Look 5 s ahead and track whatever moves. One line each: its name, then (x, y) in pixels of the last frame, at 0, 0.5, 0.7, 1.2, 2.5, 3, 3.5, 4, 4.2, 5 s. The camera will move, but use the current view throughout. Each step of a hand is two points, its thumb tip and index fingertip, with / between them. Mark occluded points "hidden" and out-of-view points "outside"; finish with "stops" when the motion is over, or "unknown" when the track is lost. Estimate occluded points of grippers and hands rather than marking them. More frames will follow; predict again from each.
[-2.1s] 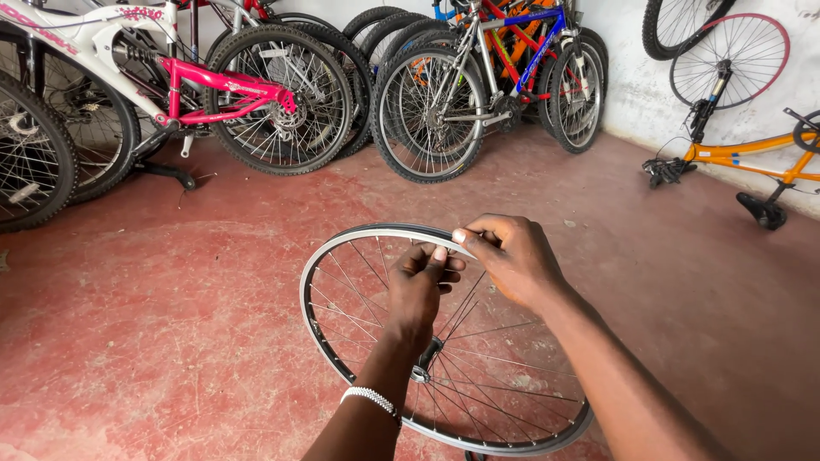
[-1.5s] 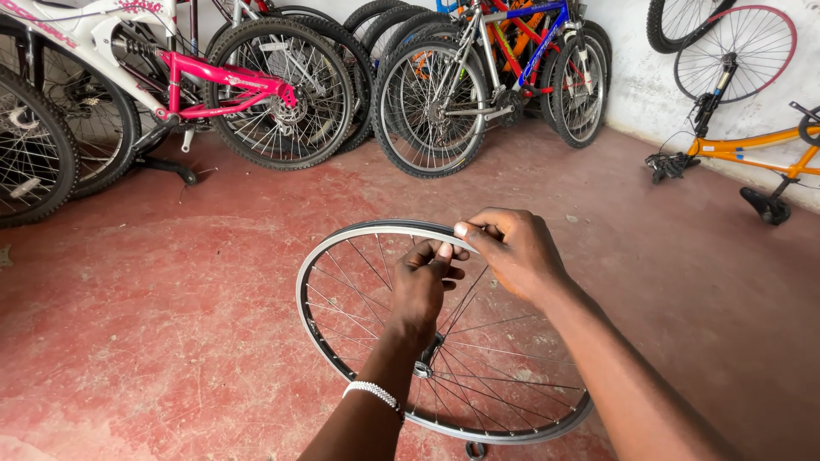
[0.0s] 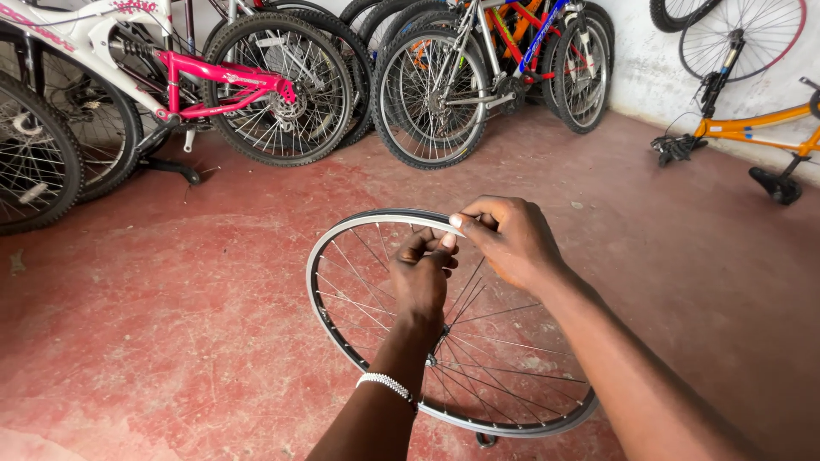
silver-rimmed spoked bicycle wheel without tire: (441, 334) (440, 333) (441, 335) (432, 334) (415, 322) (416, 321) (419, 326) stops
left hand: (452, 237)/(449, 236) (454, 237)/(447, 234) (448, 235)/(444, 233) (443, 237)/(451, 243) (394, 212)/(406, 225) (400, 208)/(410, 220) (409, 215)/(415, 224) (411, 216)/(416, 225) (409, 214)/(413, 225) (406, 214)/(408, 226)
right hand: (465, 224)/(460, 230) (466, 224)/(459, 230) (464, 226)/(456, 227) (461, 221)/(455, 227) (485, 227)/(469, 261) (424, 334)/(434, 342) (435, 336)/(442, 338) (448, 335)/(456, 332) (439, 338)/(440, 334) (429, 338)/(438, 331)

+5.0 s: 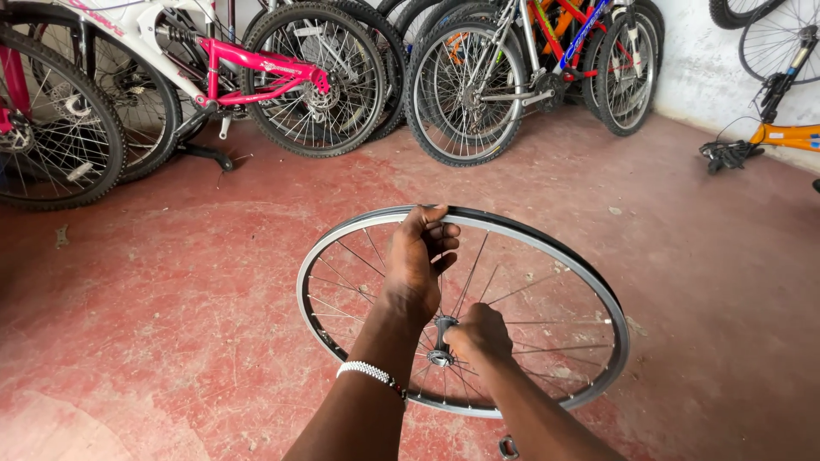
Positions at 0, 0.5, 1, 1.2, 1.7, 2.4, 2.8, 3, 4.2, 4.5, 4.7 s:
silver-rimmed spoked bicycle wheel without tire: (450, 328) (449, 323) (441, 316) (437, 324) (441, 330) (438, 337) (442, 338) (436, 340) (451, 325) (455, 331) (457, 329)
left hand: (442, 207)/(443, 221) (436, 206)/(446, 213) (413, 196)/(426, 201) (405, 209)/(420, 209) (424, 216)/(424, 230) (464, 215)/(490, 250) (470, 220)/(483, 250) (468, 220)/(479, 248) (464, 207)/(483, 227) (465, 215)/(479, 233) (472, 215)/(483, 231)
right hand: (456, 338)/(466, 332) (464, 310)/(473, 342) (500, 277)/(484, 296) (489, 260)/(477, 269) (533, 225)/(513, 244) (511, 230)/(499, 262) (517, 236)/(502, 281) (522, 252)/(506, 283) (528, 235)/(520, 232) (528, 228)/(524, 214) (521, 222)/(520, 218)

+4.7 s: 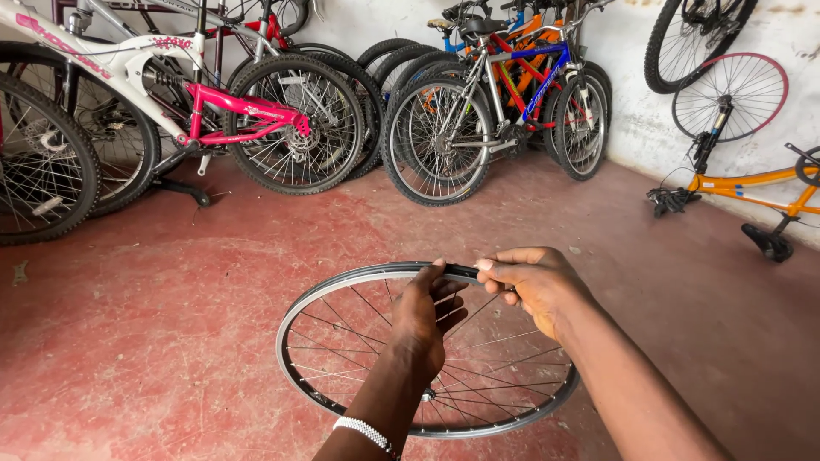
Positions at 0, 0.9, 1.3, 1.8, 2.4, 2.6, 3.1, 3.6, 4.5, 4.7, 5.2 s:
left hand: (441, 262)/(451, 275) (468, 266)/(468, 271) (470, 261)/(456, 280) (474, 260)/(460, 277) (447, 257)/(458, 284) (454, 259)/(464, 285) (475, 265)/(478, 288) (477, 275)/(481, 295) (469, 260)/(478, 296) (466, 258)/(470, 290) (441, 274)/(452, 276)
right hand: (482, 269)/(482, 264) (480, 260)/(480, 261) (474, 265)/(474, 257) (480, 266)/(479, 260) (485, 259)/(483, 263) (474, 274)/(479, 280) (484, 276)/(498, 287) (485, 282)/(507, 291) (495, 284)/(497, 281) (495, 276)/(488, 276) (482, 285)/(472, 269)

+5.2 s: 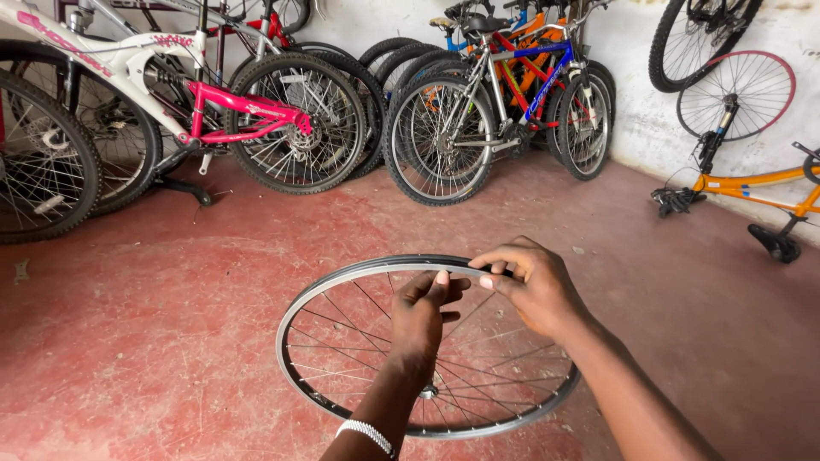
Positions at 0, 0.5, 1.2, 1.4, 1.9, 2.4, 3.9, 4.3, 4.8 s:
left hand: (443, 273)/(455, 276) (446, 279)/(455, 273) (461, 283)/(463, 282) (456, 281)/(457, 281) (453, 282)/(453, 280) (451, 282)/(452, 279) (454, 281)/(454, 283) (456, 282)/(456, 282) (462, 281)/(457, 276)

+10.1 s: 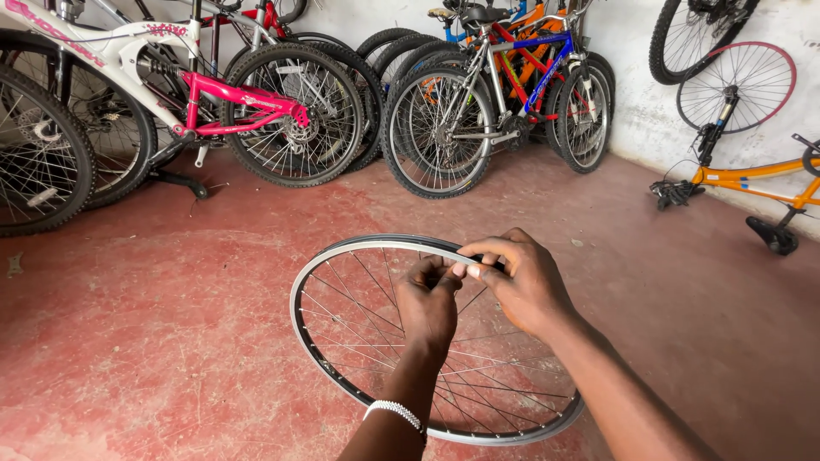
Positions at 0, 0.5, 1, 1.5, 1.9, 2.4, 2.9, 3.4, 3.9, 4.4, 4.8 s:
silver-rimmed spoked bicycle wheel without tire: (432, 350) (432, 352) (430, 350) (429, 350) (430, 347) (427, 347) (428, 346) (422, 347) (409, 346) (414, 345) (417, 345)
left hand: (464, 267)/(458, 265) (469, 270)/(451, 263) (454, 264)/(460, 264) (463, 267)/(452, 265) (453, 260)/(455, 260) (451, 263)/(452, 263) (455, 260)/(459, 262) (449, 259)/(454, 264) (445, 251)/(436, 256) (440, 232)/(441, 248) (429, 240)/(441, 248)
right hand: (475, 272)/(464, 256) (476, 272)/(465, 257) (477, 269)/(465, 253) (473, 268)/(463, 254) (473, 268)/(465, 252) (476, 266)/(466, 251) (476, 266)/(466, 252) (472, 269)/(461, 253) (532, 244)/(513, 249) (431, 367)/(433, 354) (432, 363)/(439, 362)

